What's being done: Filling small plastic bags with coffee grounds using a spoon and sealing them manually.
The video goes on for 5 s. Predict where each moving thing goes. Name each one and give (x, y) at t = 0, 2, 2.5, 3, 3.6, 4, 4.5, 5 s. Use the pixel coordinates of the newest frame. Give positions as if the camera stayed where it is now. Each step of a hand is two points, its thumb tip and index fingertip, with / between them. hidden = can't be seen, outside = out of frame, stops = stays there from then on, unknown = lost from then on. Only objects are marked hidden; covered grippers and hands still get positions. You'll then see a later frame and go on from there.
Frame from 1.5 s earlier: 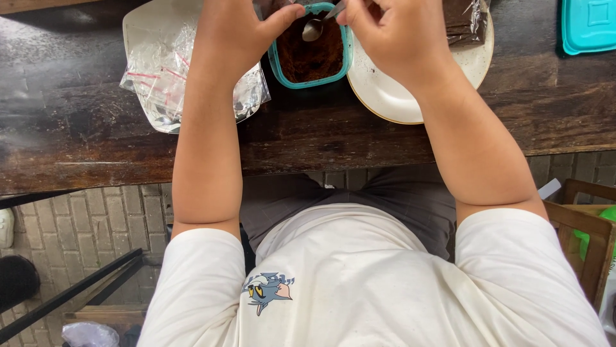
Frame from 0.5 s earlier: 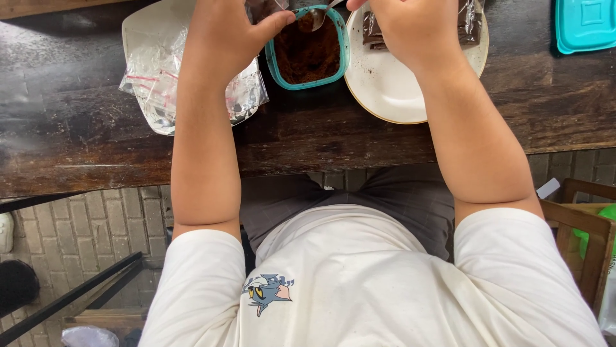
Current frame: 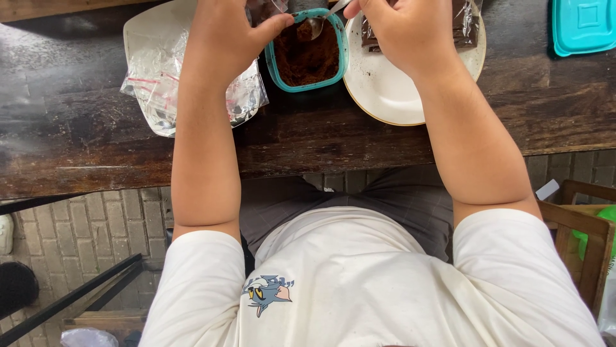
small metal spoon: (329, 13) hidden (332, 33) stops
small clear zip bag: (268, 10) (280, 7) (274, 7) (294, 6) (314, 9) (314, 9) (314, 9) (313, 21)
left hand: (288, 18)/outside (304, 19)/outside (298, 9)/outside (321, 21)/outside (307, 1)/(309, 1) unknown
right hand: outside/(353, 21) outside/(414, 21) outside/(349, 14) (339, 2)/outside outside/(331, 2) unknown

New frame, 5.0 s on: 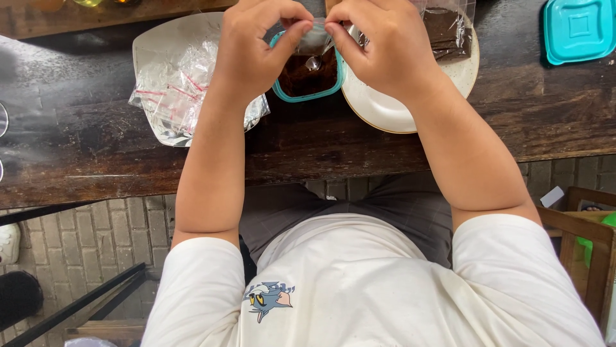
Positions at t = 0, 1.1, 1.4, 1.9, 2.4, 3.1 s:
small clear zip bag: (313, 37) (297, 25) (315, 39) (314, 32) (320, 27) (312, 37)
left hand: (309, 19)/(309, 25) (303, 14)/(298, 24) (312, 21)/(311, 29) (328, 43)/(324, 36) (324, 39)/(320, 36) (296, 11)/(309, 20)
right hand: (330, 22)/(332, 28) (345, 11)/(346, 29) (326, 25)/(329, 30) (338, 18)/(340, 25) (343, 9)/(346, 19) (353, 19)/(335, 26)

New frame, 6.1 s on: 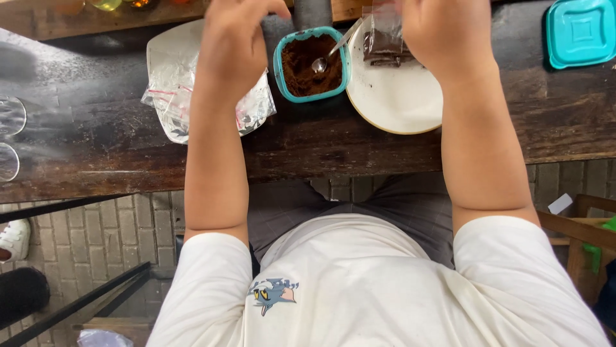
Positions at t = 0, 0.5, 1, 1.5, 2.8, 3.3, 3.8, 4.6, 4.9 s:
small clear zip bag: hidden hidden hidden hidden (322, 15) (330, 39) (325, 33) (305, 21) (307, 27)
left hand: (249, 24)/(277, 19) (214, 54)/(212, 49) (215, 90)/(212, 65) (191, 82)/(205, 63) (290, 2)/outside (353, 40)/outside (349, 46)/outside (329, 36)/outside (336, 49)/outside

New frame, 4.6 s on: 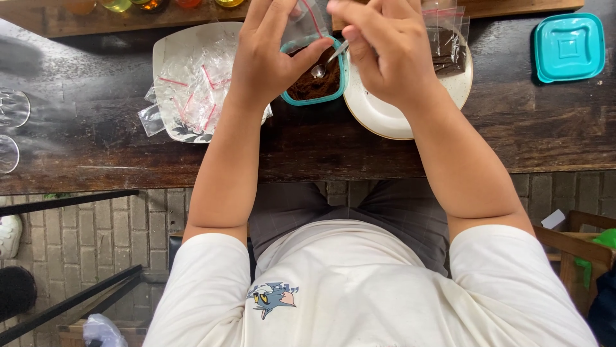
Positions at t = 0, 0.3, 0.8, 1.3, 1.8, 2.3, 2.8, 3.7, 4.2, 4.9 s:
small clear zip bag: (306, 23) (309, 29) (316, 33) (321, 16) (331, 17) (331, 20) (329, 24) (321, 31) (328, 40) (326, 42)
left hand: (329, 38)/outside (335, 50)/outside (343, 50)/(322, 1) (310, 26)/(303, 8) (333, 30)/(338, 20) (326, 27)/(337, 18) (322, 24)/(332, 29) (320, 30)/(322, 26) (322, 23)/(325, 33) (323, 23)/(327, 26)
right hand: (356, 23)/(335, 11) (363, 21)/(340, 18) (338, 32)/(331, 37) (352, 17)/(348, 24) (341, 17)/(347, 25) (338, 17)/(349, 31) (334, 21)/(344, 34) (338, 26)/(342, 40) (346, 22)/(351, 23) (343, 24)/(341, 26)

